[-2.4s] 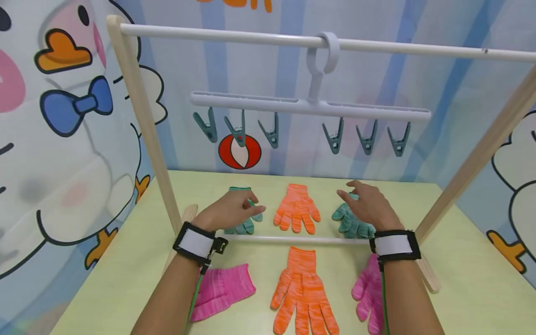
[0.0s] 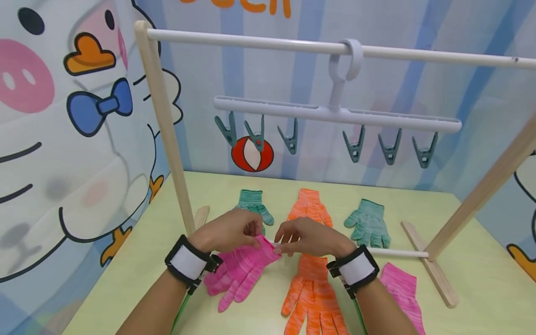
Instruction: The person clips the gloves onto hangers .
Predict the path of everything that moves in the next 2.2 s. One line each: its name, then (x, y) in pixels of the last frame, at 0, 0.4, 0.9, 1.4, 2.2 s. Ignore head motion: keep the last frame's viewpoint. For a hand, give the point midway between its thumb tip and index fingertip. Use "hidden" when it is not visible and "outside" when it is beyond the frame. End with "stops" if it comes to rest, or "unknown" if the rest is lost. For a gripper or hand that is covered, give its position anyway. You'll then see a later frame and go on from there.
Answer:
pink knit glove: (242, 270) (243, 261) (246, 255) (250, 248) (259, 234)
left hand: (259, 236) (259, 229) (259, 223) (239, 168) (231, 122)
right hand: (274, 242) (272, 238) (272, 229) (267, 223) (267, 211)

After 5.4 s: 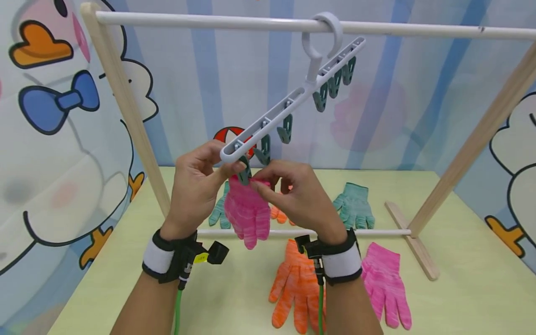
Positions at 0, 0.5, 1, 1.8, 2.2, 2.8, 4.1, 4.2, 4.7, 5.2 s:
pink knit glove: (248, 211) (242, 207) (238, 204) (220, 201) (219, 187) stops
white hanger with teal clips: (309, 87) (312, 88) (324, 91) (326, 95) (322, 94) (327, 96) stops
left hand: (243, 160) (241, 159) (236, 152) (220, 143) (212, 139) (195, 138) (266, 154) (261, 150) (251, 123) (251, 121)
right hand: (254, 185) (253, 179) (250, 178) (263, 179) (275, 176) (283, 184) (362, 228) (367, 231) (377, 241) (378, 247)

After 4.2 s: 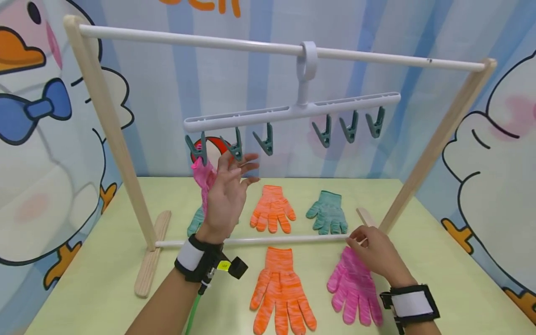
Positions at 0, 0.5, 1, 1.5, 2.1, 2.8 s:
pink knit glove: (354, 285) (354, 285) (354, 285) (347, 281) (345, 280) (337, 265)
left hand: (242, 159) (233, 134) (233, 132) (233, 135) (237, 141) (240, 142)
right hand: (341, 235) (351, 244) (352, 249) (351, 252) (348, 248) (333, 231)

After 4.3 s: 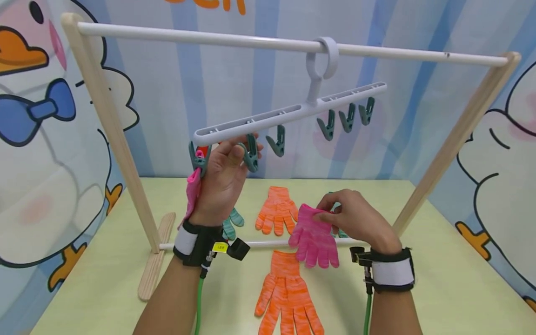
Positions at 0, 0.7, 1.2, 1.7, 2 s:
pink knit glove: (315, 236) (300, 227) (290, 224) (281, 217) (275, 214)
right hand: (312, 215) (298, 205) (288, 199) (282, 192) (277, 188)

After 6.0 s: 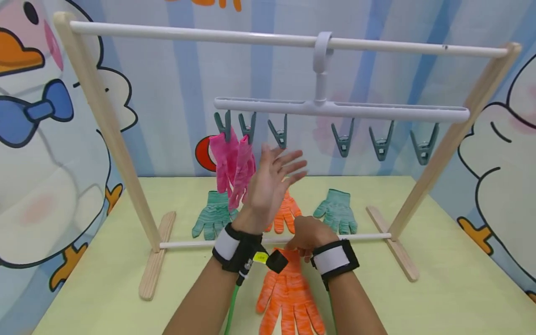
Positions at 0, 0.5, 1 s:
left hand: (278, 146) (284, 124) (284, 125)

